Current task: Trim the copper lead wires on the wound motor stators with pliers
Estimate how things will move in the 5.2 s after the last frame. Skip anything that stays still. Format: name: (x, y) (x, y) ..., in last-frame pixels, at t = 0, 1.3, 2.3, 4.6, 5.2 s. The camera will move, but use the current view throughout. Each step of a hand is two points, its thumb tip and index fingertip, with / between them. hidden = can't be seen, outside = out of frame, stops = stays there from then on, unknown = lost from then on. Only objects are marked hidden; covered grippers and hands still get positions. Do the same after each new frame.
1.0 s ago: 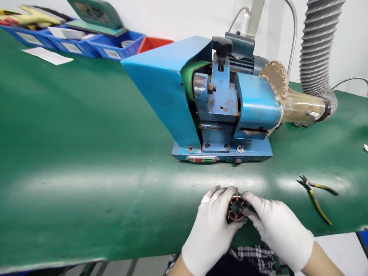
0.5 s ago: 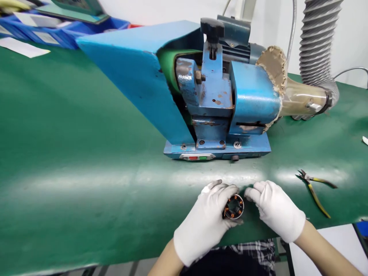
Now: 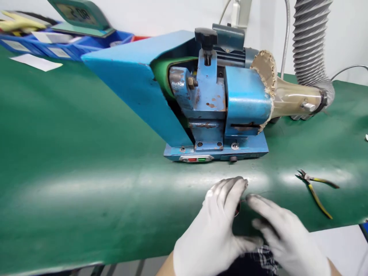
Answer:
copper-wound motor stator: (236, 209) (233, 205) (247, 224) (246, 210) (247, 212)
yellow-handled cutting pliers: (313, 186) (313, 186) (313, 186) (269, 223) (265, 220)
left hand: (250, 234)/(244, 182) (233, 222)/(235, 196) (249, 231)/(259, 208) (241, 208)/(246, 211) (241, 210)/(246, 212)
right hand: (267, 219)/(250, 198) (257, 204)/(242, 200) (274, 219)/(269, 226) (263, 241)/(261, 246) (258, 231)/(258, 240)

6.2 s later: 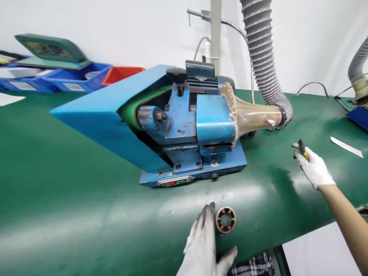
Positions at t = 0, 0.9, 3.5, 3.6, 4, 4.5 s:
copper-wound motor stator: (225, 220) (233, 243) hidden hidden (229, 258) (236, 240)
yellow-handled cutting pliers: (304, 152) (304, 192) (275, 225) (274, 226) (272, 230) (279, 225)
left hand: (220, 239)/(208, 204) (237, 239)/(243, 223) unknown
right hand: (298, 153)/(295, 147) (241, 267)/(239, 260) (270, 237)/(255, 236) (270, 240)/(254, 243) (268, 244)/(253, 233) (265, 236)/(257, 241)

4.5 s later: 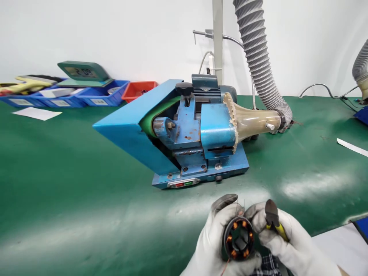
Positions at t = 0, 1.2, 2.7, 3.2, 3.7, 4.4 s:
copper-wound motor stator: (239, 238) (235, 233) hidden (239, 225) (246, 239) (259, 235)
yellow-handled cutting pliers: (275, 222) (268, 217) (281, 204) (304, 188) stops
right hand: (262, 232)/(257, 238) (245, 225)/(247, 221) (265, 205)/(272, 221) (277, 199)/(275, 186) (248, 243)/(255, 220) (252, 243)/(268, 220)

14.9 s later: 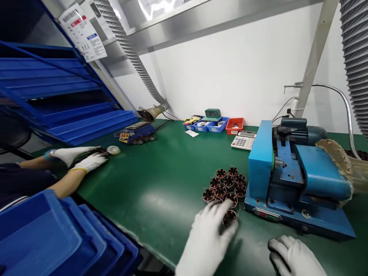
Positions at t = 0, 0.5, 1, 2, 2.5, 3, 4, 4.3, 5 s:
copper-wound motor stator: (229, 219) (272, 265) outside outside (283, 274) (283, 275) (279, 275) (278, 275) outside
left hand: (228, 217)/(228, 199) outside/(262, 240) outside/(286, 248) outside/(275, 243) outside/(279, 247) outside/(282, 256) outside/(281, 254) outside/(275, 240) outside/(285, 246)

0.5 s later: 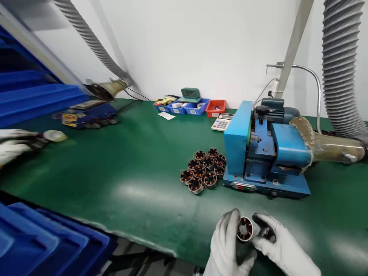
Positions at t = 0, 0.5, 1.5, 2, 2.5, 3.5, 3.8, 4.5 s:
copper-wound motor stator: (244, 229) (257, 236) (255, 236) (253, 234) (253, 235) (250, 236) (249, 236) (252, 236)
left hand: (239, 246)/(236, 211) (259, 246)/(256, 214) (257, 251)/(248, 211) (263, 246)/(251, 214) (258, 243)/(253, 221) (254, 247)/(252, 219) (246, 245)/(247, 210) (268, 268)/(254, 212)
right hand: (256, 240)/(252, 220) (280, 216)/(278, 217) (292, 213)/(284, 207) (305, 220)/(301, 217) (263, 228)/(263, 235) (269, 218)/(268, 225) (260, 224)/(261, 212) (290, 253)/(277, 235)

